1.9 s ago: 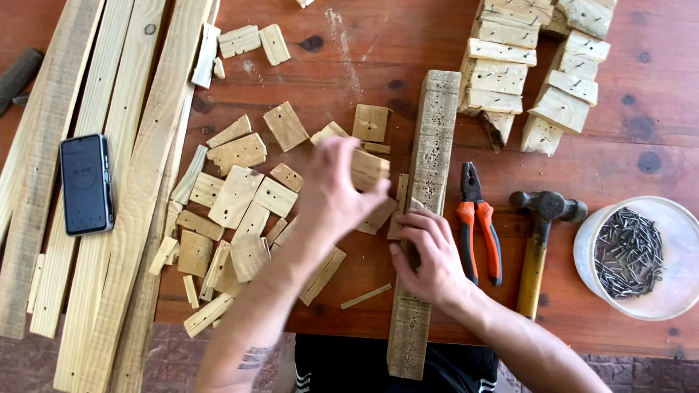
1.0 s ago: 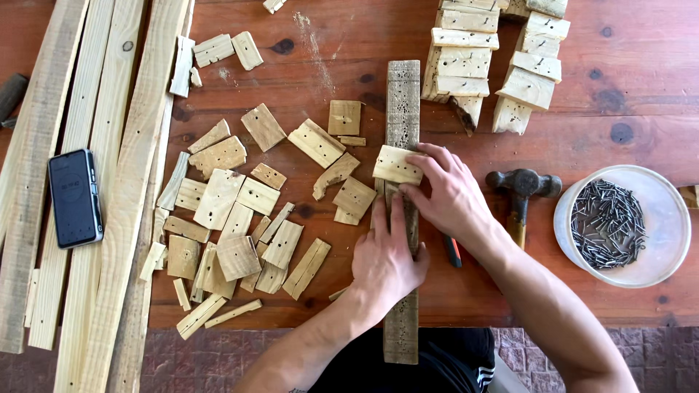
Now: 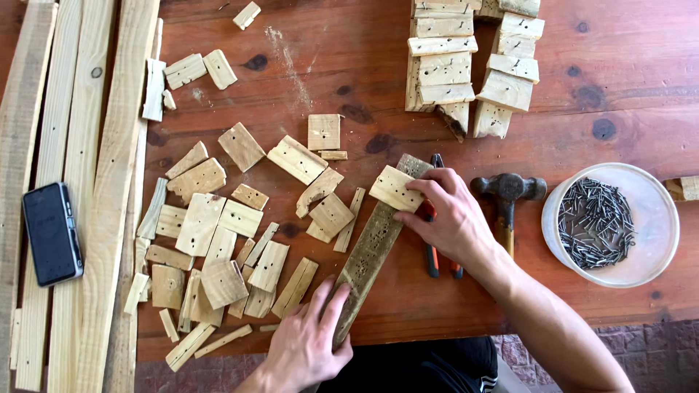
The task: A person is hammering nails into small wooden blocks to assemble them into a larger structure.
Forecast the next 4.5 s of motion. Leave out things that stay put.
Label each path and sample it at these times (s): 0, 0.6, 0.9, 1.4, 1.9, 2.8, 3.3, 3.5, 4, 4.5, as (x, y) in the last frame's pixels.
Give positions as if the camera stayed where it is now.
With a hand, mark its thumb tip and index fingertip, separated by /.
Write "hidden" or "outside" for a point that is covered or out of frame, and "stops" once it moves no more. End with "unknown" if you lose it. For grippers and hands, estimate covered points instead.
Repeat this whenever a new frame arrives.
long weathered wooden plank: (352, 286) (342, 289) (338, 297) stops
left hand: (348, 337)/(344, 284) (351, 321)/(334, 273) (412, 229)/(393, 178) (404, 217)/(399, 174) (407, 220)/(401, 176) (415, 216)/(391, 168) (415, 209)/(394, 170) (414, 207)/(393, 168) (417, 209)/(398, 168) (417, 210)/(399, 170)
right hand: (398, 217)/(410, 184) (394, 220)/(410, 180) (469, 235)/(485, 209) (512, 252)/(536, 221) (565, 229)/(563, 214) (564, 218)/(567, 211) (558, 221)/(552, 211) (560, 219)/(550, 213) (549, 231)/(546, 220) (533, 233)/(536, 222)

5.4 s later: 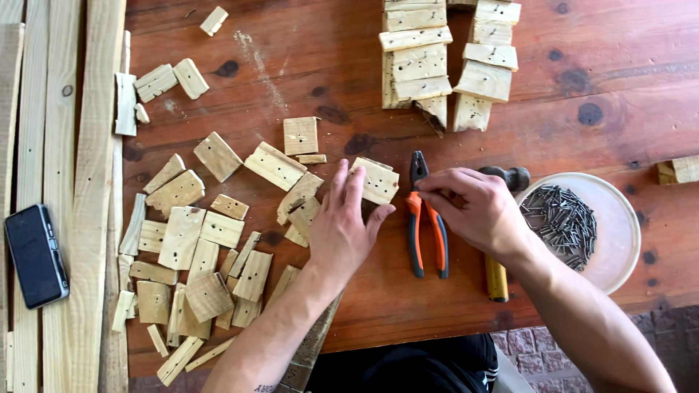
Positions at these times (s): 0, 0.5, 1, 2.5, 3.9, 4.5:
pale wooden block with holes: (375, 181) (369, 179) (368, 176) (369, 178) (361, 176) (363, 176)
yellow-handled hammer: (498, 227) (498, 227) (498, 227) (488, 224) (427, 218) (430, 208)
left hand: (393, 207)/(360, 168) (392, 207)/(355, 166) (383, 199)/(372, 184) (387, 200)/(374, 176) (381, 200)/(345, 156) (382, 200)/(335, 149)
right hand: (426, 194)/(422, 188) (385, 181)/(382, 177) (385, 180)/(375, 177) (475, 233)/(477, 203) (407, 231)/(412, 218) (408, 217)/(412, 187)

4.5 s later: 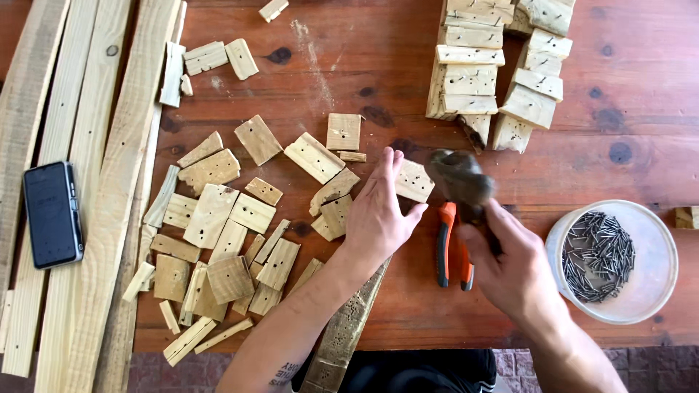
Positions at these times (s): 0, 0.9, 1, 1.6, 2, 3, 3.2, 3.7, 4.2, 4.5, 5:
pale wooden block with holes: (411, 180) (411, 180) (409, 177) (417, 180) (424, 184) (433, 189) (433, 188) (430, 186) (424, 183) (420, 183) (418, 180)
yellow-handled hammer: (476, 221) (469, 221) (460, 219) (515, 240) (508, 243) stops
left hand: (423, 206)/(391, 151) (423, 208)/(384, 147) (424, 205)/(382, 144) (424, 208)/(420, 171) (426, 208)/(428, 173) (431, 215)/(436, 178) (432, 214)/(437, 179) (433, 212)/(436, 178) (432, 209)/(414, 164) (422, 208)/(417, 166) (415, 195)/(416, 182)
right hand: (462, 227)/(469, 198) (450, 220)/(448, 203) (445, 217)/(455, 189) (511, 250)/(528, 219) (504, 265)/(521, 241) (548, 274)/(549, 267) (553, 266)/(554, 263) (569, 268)/(568, 255) (480, 223)/(481, 212) (430, 183)/(426, 174) (424, 186)/(421, 182)

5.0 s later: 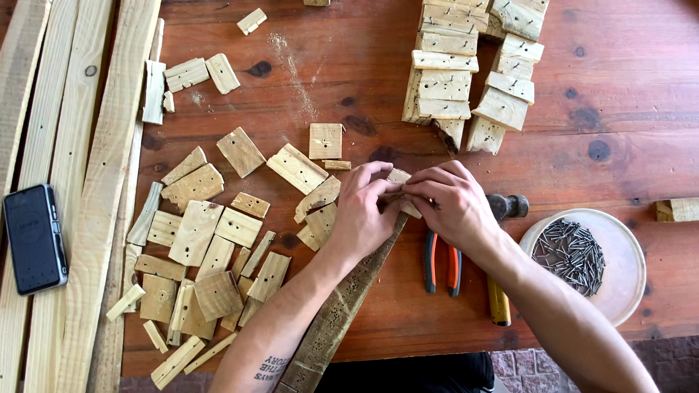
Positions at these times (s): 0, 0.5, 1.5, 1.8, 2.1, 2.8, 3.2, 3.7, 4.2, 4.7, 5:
yellow-handled hammer: (498, 253) (498, 253) (476, 244) (465, 236) (460, 235) (460, 235) (459, 239) (462, 231) (456, 234) (474, 245) (505, 257)
left hand: (401, 205)/(401, 192) (405, 198)/(407, 189) (403, 198)/(409, 194) (403, 200)/(410, 191) (407, 204)/(405, 189) (408, 217)/(399, 167) (413, 217)/(398, 166) (411, 212)/(397, 163) stops
right hand: (408, 196)/(405, 192) (486, 248)/(502, 220) (458, 238)/(462, 200) (442, 226)/(456, 174) (437, 229)/(453, 176) (432, 232)/(447, 176) (440, 238)/(448, 181) (446, 232)/(433, 185) (437, 231)/(447, 180) (462, 235)/(472, 187) (489, 253)/(521, 203)

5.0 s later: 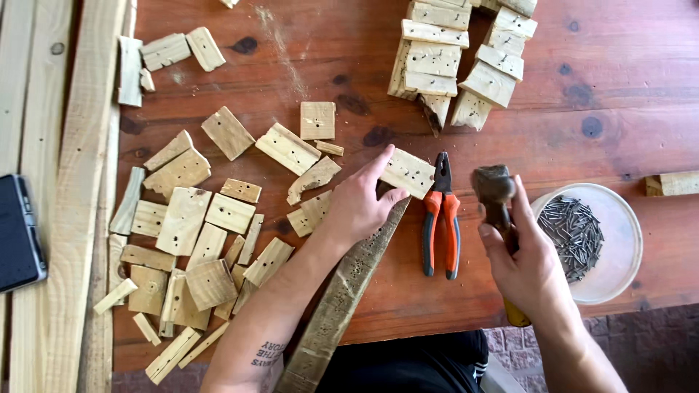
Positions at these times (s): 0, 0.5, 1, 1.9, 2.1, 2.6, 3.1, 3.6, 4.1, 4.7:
darker square wooden block: (317, 209) (320, 210) (324, 212) (384, 199) (388, 199) stops
yellow-handled hammer: (503, 235) (491, 227) stops
left hand: (406, 193)/(392, 146) (348, 174)/(349, 156) (324, 237)/(316, 197) (400, 225)/(368, 189) (408, 229)/(374, 187) (407, 222)/(387, 195) (408, 226)/(386, 196) stops
right hand: (488, 231)/(520, 179) (478, 228)/(489, 186) (472, 228)/(485, 186) (422, 234)/(430, 206) (430, 242)/(439, 214) (476, 272)/(483, 253) (522, 275)/(525, 249) (532, 258)/(527, 249) (513, 256)/(513, 250) (514, 253)/(516, 252)

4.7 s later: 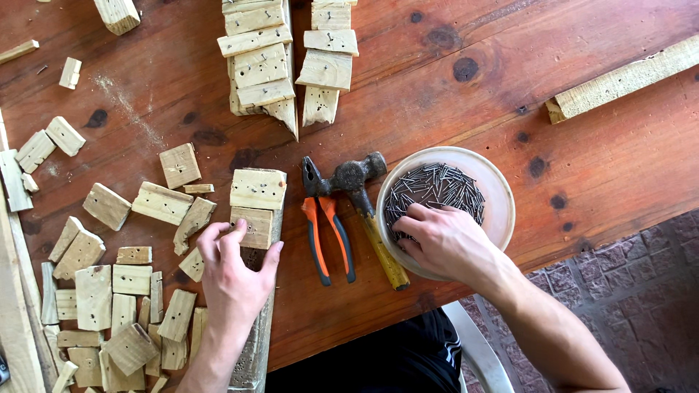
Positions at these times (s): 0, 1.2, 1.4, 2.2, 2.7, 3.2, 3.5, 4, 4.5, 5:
darker square wooden block: (251, 228) (250, 228) (250, 227) (242, 228) (237, 232) (237, 232) (233, 234) (245, 229) stops
yellow-handled hammer: (369, 217) (369, 217) (369, 217) (369, 217) (369, 217) (369, 217) (369, 217) (369, 217) (380, 205) (284, 272)
left hand: (279, 246)/(242, 229) (276, 246)/(243, 228) (277, 246)/(243, 228) (249, 241)/(236, 226) (241, 239)/(234, 234) (242, 236)/(237, 242) stops
right hand: (398, 237)/(403, 234) (419, 224)/(423, 223) (420, 225)/(428, 222) (247, 241)/(239, 242) (237, 236)/(238, 238) (230, 244)/(219, 247) (241, 252)/(221, 234) (336, 271)/(342, 230) (357, 211)/(375, 187) (265, 282)/(278, 282)

